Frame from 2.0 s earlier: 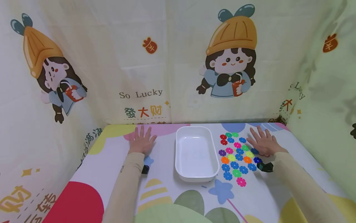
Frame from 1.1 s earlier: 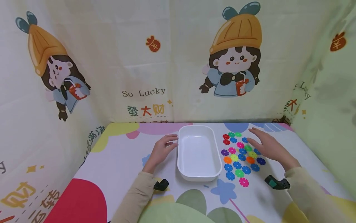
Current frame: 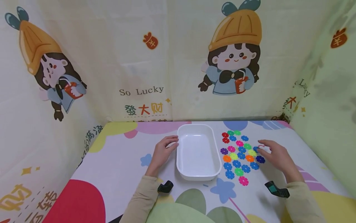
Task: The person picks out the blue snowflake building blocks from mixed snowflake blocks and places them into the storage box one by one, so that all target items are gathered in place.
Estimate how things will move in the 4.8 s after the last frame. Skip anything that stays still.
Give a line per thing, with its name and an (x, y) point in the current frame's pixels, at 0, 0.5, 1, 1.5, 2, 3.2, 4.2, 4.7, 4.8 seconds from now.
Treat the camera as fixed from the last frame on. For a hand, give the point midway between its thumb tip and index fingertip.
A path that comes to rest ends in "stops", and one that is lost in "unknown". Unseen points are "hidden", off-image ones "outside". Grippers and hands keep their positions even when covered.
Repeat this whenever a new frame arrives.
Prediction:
blue snowflake block: (256, 149) (256, 149) (257, 149) (258, 150) (259, 150) (230, 133) (198, 131) (193, 133) (192, 133)
right hand: (259, 148) (259, 152) (258, 152) (258, 152) (258, 153) (229, 136) (196, 133) (191, 135) (190, 135)

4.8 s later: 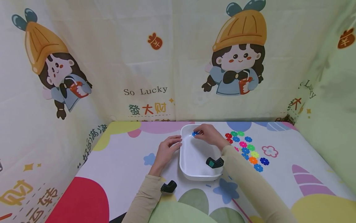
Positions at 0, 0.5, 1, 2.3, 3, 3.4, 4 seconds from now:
blue snowflake block: (195, 133) (192, 135) (189, 138) stops
right hand: (194, 135) (190, 137) (188, 140) stops

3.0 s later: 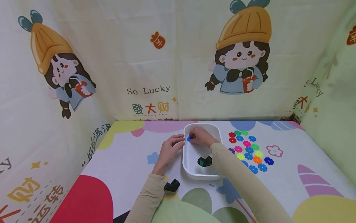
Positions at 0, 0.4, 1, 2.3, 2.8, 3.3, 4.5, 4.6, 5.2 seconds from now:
right hand: (189, 140) (189, 140) (190, 139) (216, 135) (239, 149) (260, 165) (262, 171) stops

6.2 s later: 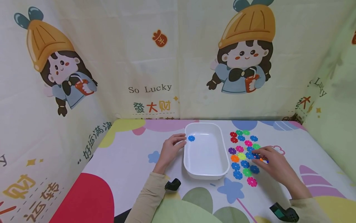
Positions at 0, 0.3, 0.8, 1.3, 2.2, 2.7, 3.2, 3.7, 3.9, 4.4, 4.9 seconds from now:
blue snowflake block: (256, 156) (247, 151) (235, 142) (226, 136) (211, 129) (205, 129) (204, 131) (202, 132) (200, 132) (198, 134) (198, 138)
right hand: (254, 160) (246, 154) (234, 145) (226, 139) (211, 131) (204, 131) (203, 132) (201, 133) (199, 134) (198, 136) (197, 139)

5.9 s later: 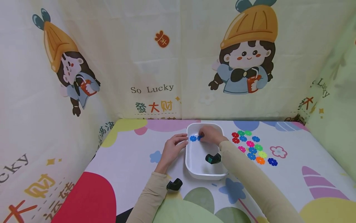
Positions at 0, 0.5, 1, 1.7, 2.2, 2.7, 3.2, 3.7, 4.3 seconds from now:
right hand: (198, 139) (199, 139) (198, 139) (198, 139) (198, 139) (198, 137) (202, 135) (211, 134) (234, 134)

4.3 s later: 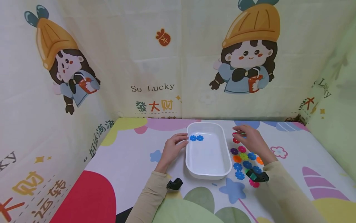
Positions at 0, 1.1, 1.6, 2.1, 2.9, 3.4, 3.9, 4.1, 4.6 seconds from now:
blue snowflake block: (256, 139) (256, 139) (256, 138) (256, 138) (257, 139) (257, 139) (258, 139) (258, 138) (253, 131)
right hand: (234, 134) (259, 141) (257, 140) (257, 140) (258, 140) (258, 141) (258, 141) (258, 141) (252, 134)

